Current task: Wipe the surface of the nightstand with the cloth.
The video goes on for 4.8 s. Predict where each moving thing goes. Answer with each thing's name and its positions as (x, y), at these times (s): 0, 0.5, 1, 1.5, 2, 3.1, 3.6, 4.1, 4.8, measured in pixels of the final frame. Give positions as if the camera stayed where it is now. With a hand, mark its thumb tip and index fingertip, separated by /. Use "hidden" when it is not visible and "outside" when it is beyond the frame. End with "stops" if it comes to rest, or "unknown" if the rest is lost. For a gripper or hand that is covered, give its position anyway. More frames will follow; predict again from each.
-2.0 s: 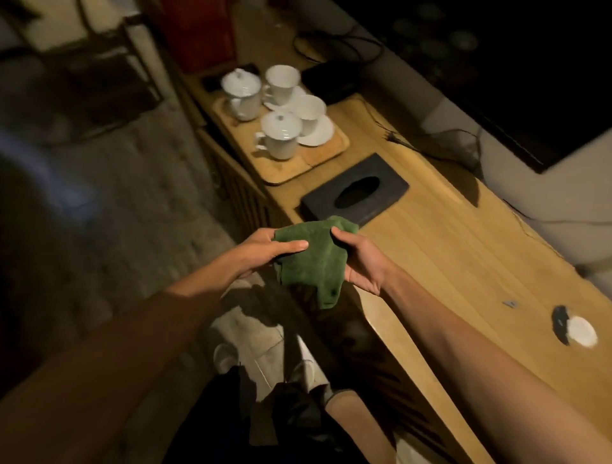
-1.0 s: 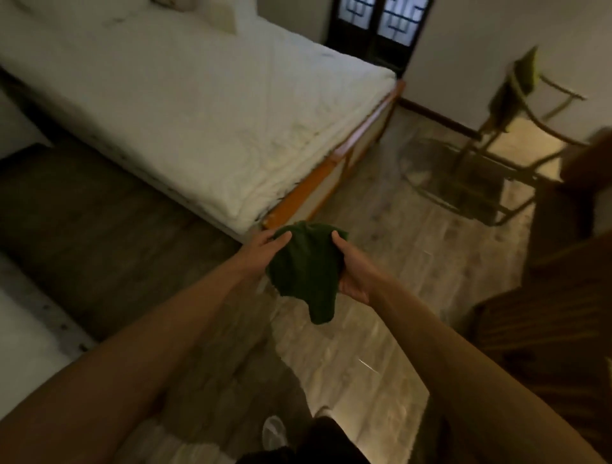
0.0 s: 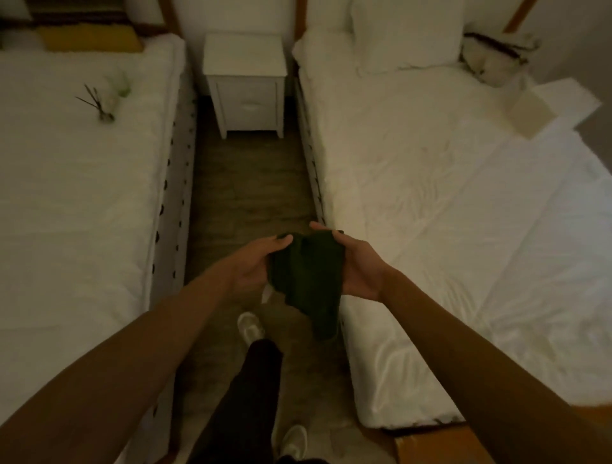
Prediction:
green cleaning cloth: (309, 276) (261, 124) (267, 49) (257, 29) (254, 25) (264, 41) (261, 47) (230, 46) (230, 43)
left hand: (294, 239)/(303, 242) (247, 103)/(250, 109) (252, 40)/(253, 38) (249, 22)/(251, 16) (246, 12)/(251, 10) (237, 43)/(239, 43) (220, 47)/(215, 41) (216, 43)/(209, 40) (219, 39)/(208, 40)
right hand: (331, 232)/(311, 228) (283, 109)/(280, 112) (284, 44)/(280, 44) (262, 31)/(266, 32) (260, 30)/(261, 38) (269, 40)/(271, 44) (259, 41)/(264, 38) (223, 47)/(220, 41) (222, 42)/(219, 35)

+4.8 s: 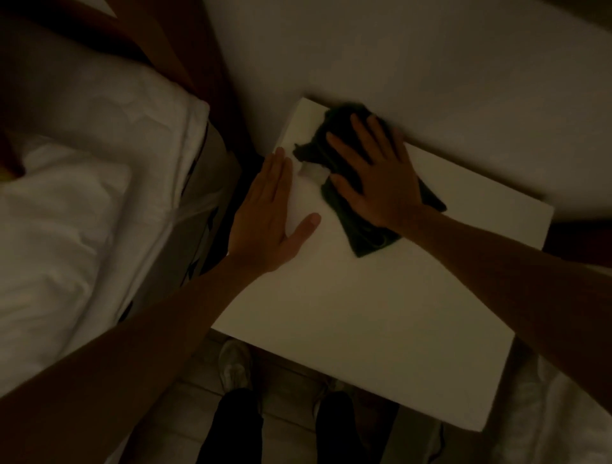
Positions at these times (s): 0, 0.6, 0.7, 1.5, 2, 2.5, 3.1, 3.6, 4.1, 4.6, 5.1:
green cleaning cloth: (361, 182) (308, 304) (309, 273) (369, 313) (490, 229) (479, 340) (380, 207) (313, 311) (449, 226) (462, 361) (480, 228)
left hand: (316, 209)/(284, 161) (253, 235)/(246, 203) (250, 231)/(249, 202) (326, 250)/(320, 210) (391, 223)/(396, 185) (388, 225)/(397, 187) (288, 239)/(286, 198) (271, 226)/(252, 190) (287, 236)/(270, 191) (290, 237)/(269, 192) (293, 240)/(268, 190)
right hand: (336, 170)/(338, 131) (273, 326)/(243, 307) (275, 284)/(247, 262) (344, 362)/(330, 318) (462, 227)/(472, 193) (446, 336)/(472, 307) (349, 211)/(351, 176) (285, 350)/(270, 312) (422, 220)/(432, 188) (435, 359)/(467, 336) (456, 203)/(491, 189)

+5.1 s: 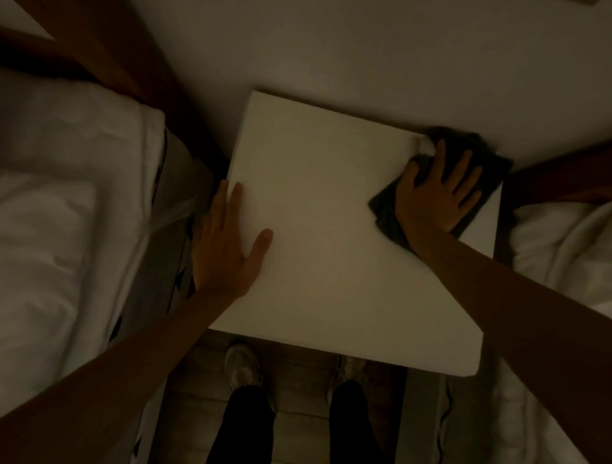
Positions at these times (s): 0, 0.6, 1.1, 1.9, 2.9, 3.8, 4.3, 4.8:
green cleaning cloth: (442, 187) (282, 153) (235, 287) (347, 343) (431, 262) (270, 163) (246, 255) (288, 252)
left hand: (267, 226)/(235, 184) (213, 205)/(202, 186) (166, 246)/(171, 221) (320, 255)/(322, 228) (345, 251)/(346, 221) unknown
right hand: (416, 167)/(446, 149) (245, 144)/(266, 110) (197, 343)/(181, 323) (313, 319)/(341, 290) (424, 229)/(476, 243) (234, 178)/(228, 144) (201, 307)/(202, 271) (271, 313)/(263, 261)

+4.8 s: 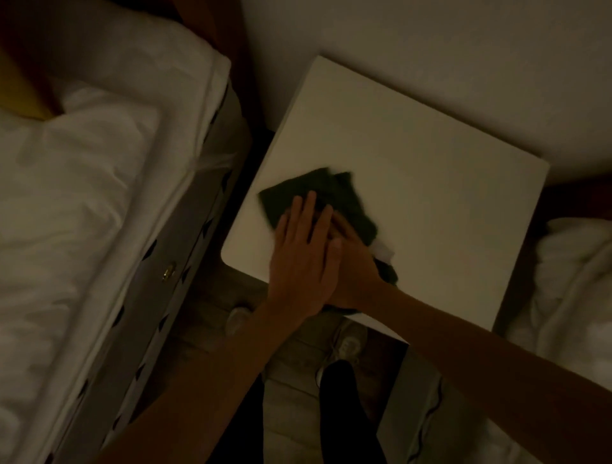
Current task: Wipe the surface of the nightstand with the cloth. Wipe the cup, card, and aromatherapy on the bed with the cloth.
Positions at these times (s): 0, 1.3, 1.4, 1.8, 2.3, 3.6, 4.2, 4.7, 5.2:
green cleaning cloth: (320, 210) (333, 252) (312, 248) (247, 235) (248, 218) (133, 249) (129, 288) (99, 347) (3, 301)
left hand: (334, 236)/(325, 204) (281, 243)/(287, 228) (272, 246)/(280, 233) (214, 258)/(211, 233) (265, 265)/(249, 256) (94, 241)/(96, 220) (110, 297)/(105, 267) (54, 330)/(73, 324) outside
right hand: (293, 264)/(294, 215) (281, 266)/(309, 238) (260, 272)/(287, 239) (210, 273)/(215, 240) (267, 204)/(255, 196) (196, 234)/(128, 269) (115, 298)/(127, 258) (127, 306)/(50, 332) outside

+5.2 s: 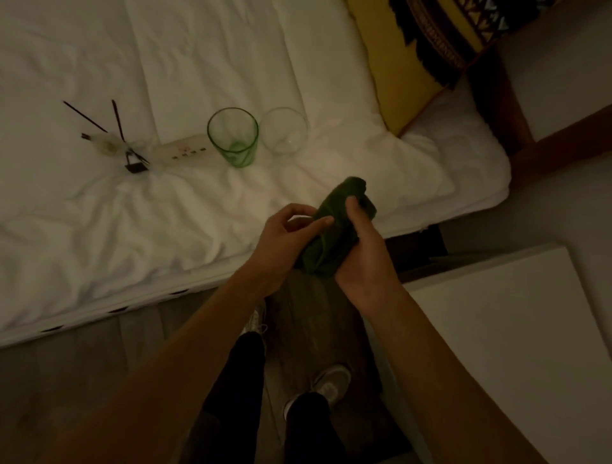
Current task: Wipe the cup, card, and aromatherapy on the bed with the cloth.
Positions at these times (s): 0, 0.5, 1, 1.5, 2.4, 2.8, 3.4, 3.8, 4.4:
green cleaning cloth: (335, 230) (339, 173) (332, 146) (339, 86) (293, 60) (287, 55) (289, 52) (297, 53) (300, 45)
clear drinking glass: (284, 132) (284, 132) (284, 132) (303, 105) (285, 103) (268, 91) (277, 103) (278, 98) (291, 85)
left hand: (333, 219)/(322, 217) (294, 177)/(270, 156) (314, 140)/(258, 118) (327, 106)/(293, 94) (294, 82)/(309, 93) (270, 76)/(294, 86) (269, 53)/(296, 91) (273, 62)/(288, 91) (296, 63)/(296, 88)
right hand: (341, 204)/(325, 204) (336, 159)/(350, 146) (329, 141)/(333, 115) (337, 103)/(346, 64) (299, 84)/(288, 47) (292, 70)/(287, 36) (286, 72)/(289, 29) (283, 76)/(296, 26) (307, 56)/(303, 10)

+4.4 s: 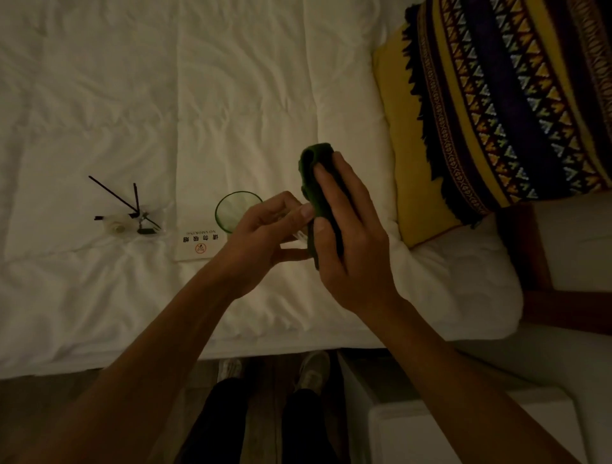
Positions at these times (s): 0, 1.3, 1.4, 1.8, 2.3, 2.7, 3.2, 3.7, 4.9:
green cleaning cloth: (318, 196) (327, 207) (327, 210) (326, 227) (313, 197) (348, 226) (346, 219) (372, 249) (358, 245)
clear drinking glass: (302, 228) (297, 218) (294, 222) (305, 236) (300, 237) (316, 223) (318, 227) (329, 242) (322, 218)
left hand: (311, 212)/(308, 227) (310, 210)/(295, 195) (307, 216)/(295, 198) (305, 245)/(309, 203) (315, 226)/(313, 215) (337, 260)/(323, 193) (344, 225)/(331, 181) (347, 276)/(335, 212) (338, 244)/(309, 191)
right hand: (323, 210)/(327, 164) (325, 212)/(339, 172) (324, 217)/(337, 178) (338, 205)/(334, 173) (330, 218)/(325, 180) (367, 196)/(352, 174) (360, 212)/(354, 181) (351, 211)/(328, 223) (357, 225)/(360, 207)

